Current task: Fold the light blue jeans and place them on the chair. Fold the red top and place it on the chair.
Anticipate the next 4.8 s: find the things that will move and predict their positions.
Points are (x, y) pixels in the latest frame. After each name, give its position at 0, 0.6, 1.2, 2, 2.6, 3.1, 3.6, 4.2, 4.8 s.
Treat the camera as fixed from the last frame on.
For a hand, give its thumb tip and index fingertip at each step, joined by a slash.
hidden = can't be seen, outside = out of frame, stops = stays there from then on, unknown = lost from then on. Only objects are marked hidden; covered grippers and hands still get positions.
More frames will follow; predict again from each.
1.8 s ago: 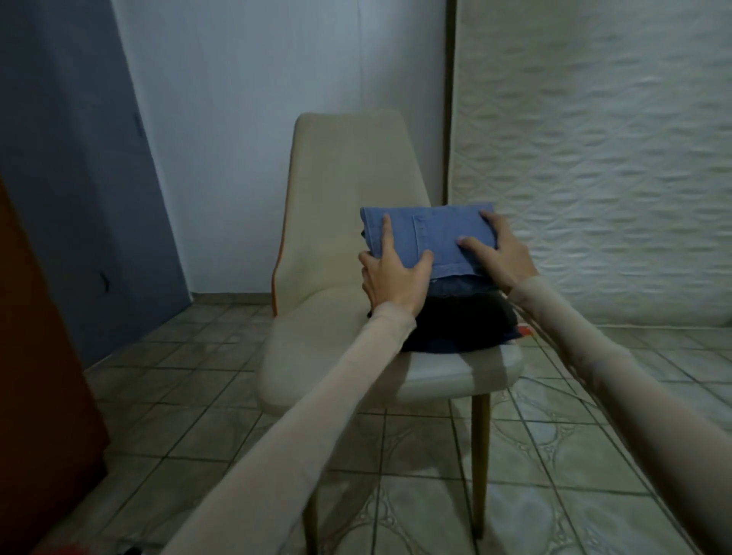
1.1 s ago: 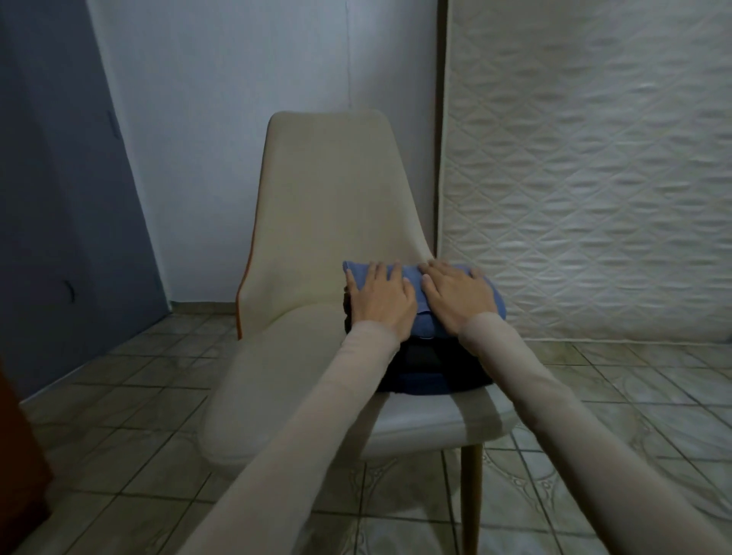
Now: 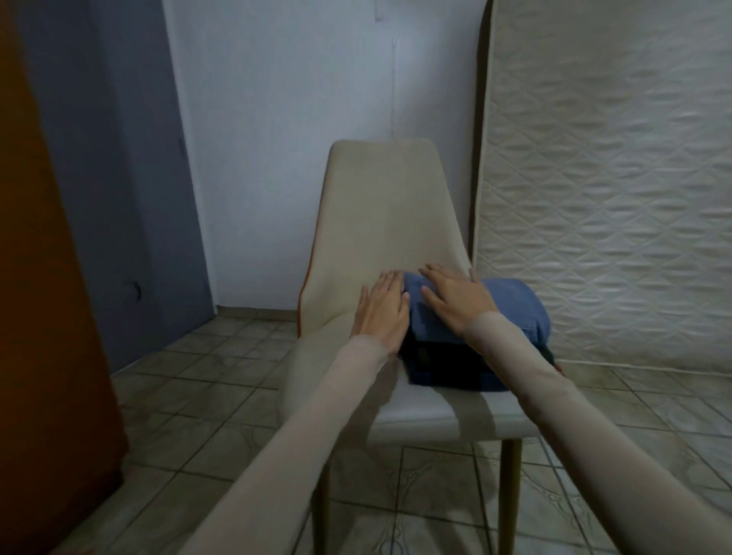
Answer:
left hand: (402, 289)/(396, 266) (132, 467)/(140, 433) outside outside outside outside outside outside outside
right hand: (422, 285)/(421, 262) (213, 447)/(211, 411) outside outside (4, 472)/(18, 470) outside outside outside outside

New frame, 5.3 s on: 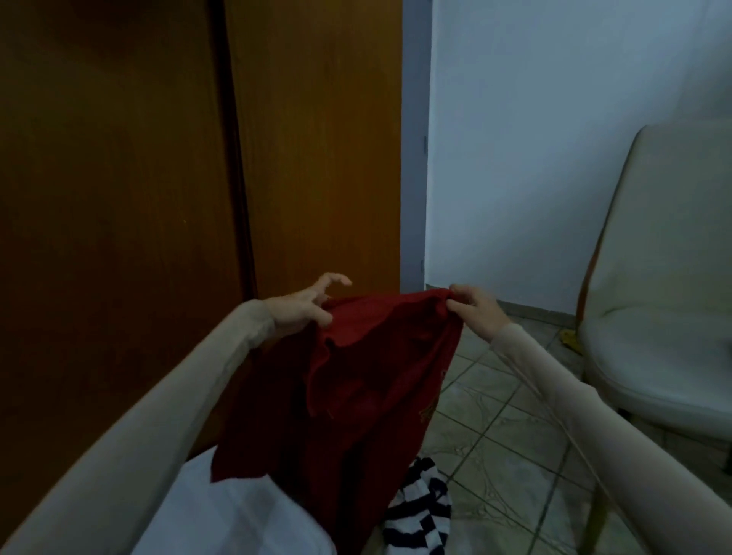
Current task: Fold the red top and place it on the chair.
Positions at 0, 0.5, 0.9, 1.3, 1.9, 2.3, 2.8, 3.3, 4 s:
red polo top: (349, 406) (419, 430) (410, 421) (394, 417) (375, 428) (380, 429) (374, 430) (343, 415) (357, 423)
right hand: (438, 303)/(437, 308) (445, 290)/(453, 296) (448, 301)/(442, 290) (439, 300)/(423, 281) (437, 332)/(429, 332) (417, 327)/(420, 337) (420, 320)/(430, 331) (419, 418)/(403, 402) (405, 370)/(394, 372)

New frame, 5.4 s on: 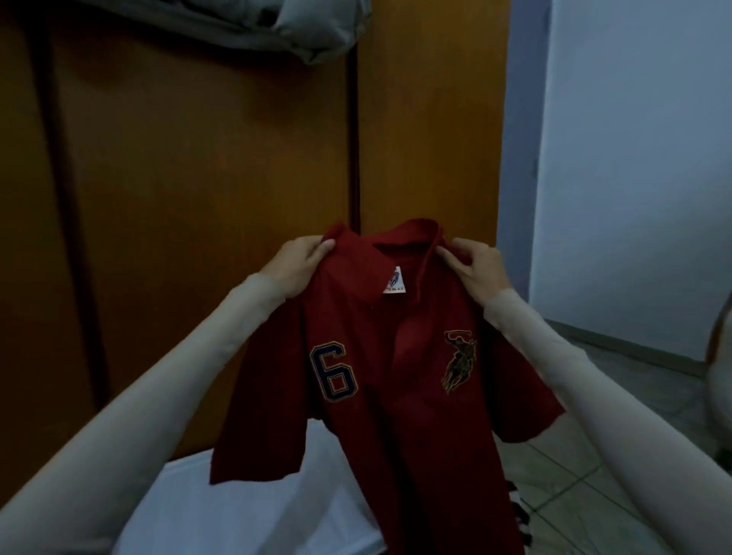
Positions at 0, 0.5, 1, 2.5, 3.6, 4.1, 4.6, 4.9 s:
red polo top: (403, 389) (281, 409) (262, 450) outside stops
right hand: (434, 246)/(438, 262) (341, 271)/(337, 280) (290, 307)/(293, 312) (270, 485)/(277, 486) (272, 491)/(276, 491) (268, 498)/(272, 495) (277, 493)/(269, 496) (272, 497)/(269, 498)

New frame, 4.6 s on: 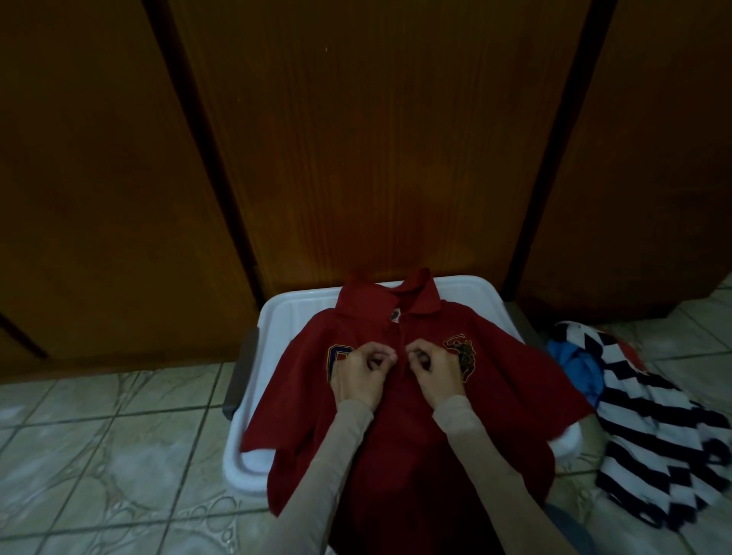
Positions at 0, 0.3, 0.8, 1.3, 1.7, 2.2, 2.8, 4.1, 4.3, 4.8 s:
red polo top: (404, 423) (403, 424) (403, 423) (403, 424) (403, 423) (404, 424) (407, 441) (406, 428) stops
left hand: (395, 353)/(397, 355) (392, 352)/(396, 352) (399, 347)/(396, 352) (392, 350)/(390, 354) (392, 352)/(389, 357) (392, 353)/(381, 336) (387, 382)/(377, 352) (393, 346)/(390, 348) (394, 344)/(392, 349) (397, 347)/(399, 350)
right hand: (411, 354)/(403, 355) (405, 358)/(403, 357) (399, 358)/(403, 360) (401, 358)/(402, 361) (404, 353)/(404, 356) (413, 352)/(402, 332) (424, 372)/(412, 344) (415, 354)/(418, 346) (412, 356)/(415, 347) (405, 355)/(414, 349)

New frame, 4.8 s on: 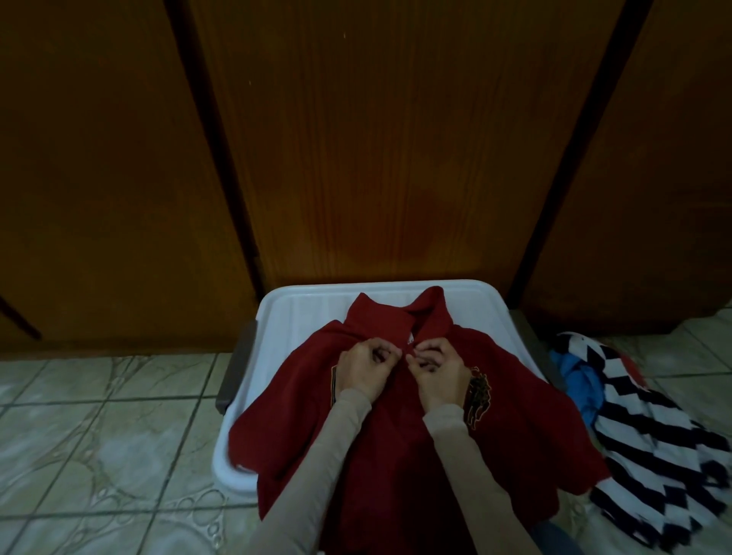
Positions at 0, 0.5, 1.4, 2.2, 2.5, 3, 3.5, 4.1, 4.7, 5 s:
red polo top: (403, 433) (403, 432) (401, 433) (401, 434) (402, 433) (407, 437) (410, 450) (417, 452) (421, 459) (416, 458)
left hand: (398, 349)/(399, 352) (400, 351)/(400, 354) (395, 348)/(398, 352) (398, 351)/(397, 354) (402, 357)/(396, 350) (388, 351)/(375, 320) (388, 371)/(370, 336) (399, 364)/(407, 333) (385, 370)/(373, 323) (348, 355)/(338, 323)
right hand: (405, 357)/(415, 352) (410, 356)/(416, 351) (398, 357)/(415, 355) (412, 354)/(425, 350) (411, 355)/(420, 356) (431, 354)/(445, 326) (431, 369)/(446, 338) (440, 340)/(451, 339) (438, 357)/(462, 340) (452, 358)/(469, 337)

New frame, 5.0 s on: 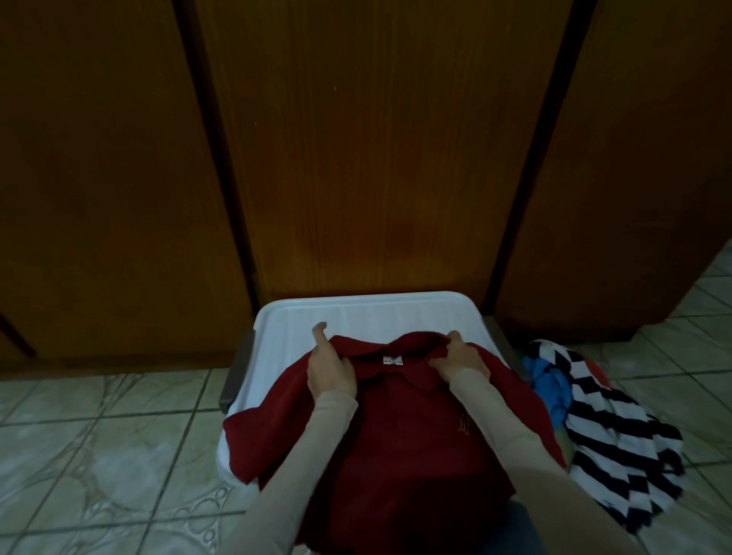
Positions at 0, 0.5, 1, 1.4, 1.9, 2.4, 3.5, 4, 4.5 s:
left hand: (340, 357)/(330, 328) (331, 355)/(334, 350) (333, 353)/(337, 347) (344, 341)/(348, 341) (337, 338)/(337, 340) (361, 334)/(348, 335) (343, 328)/(346, 314) (347, 310)/(347, 294) (358, 321)/(355, 313)
right hand: (432, 358)/(447, 339) (446, 344)/(445, 344) (454, 347)/(456, 347) (447, 340)/(446, 339) (448, 334)/(449, 339) (438, 339)/(449, 337) (358, 368)/(365, 353) (354, 368)/(368, 344) (370, 360)/(373, 345)

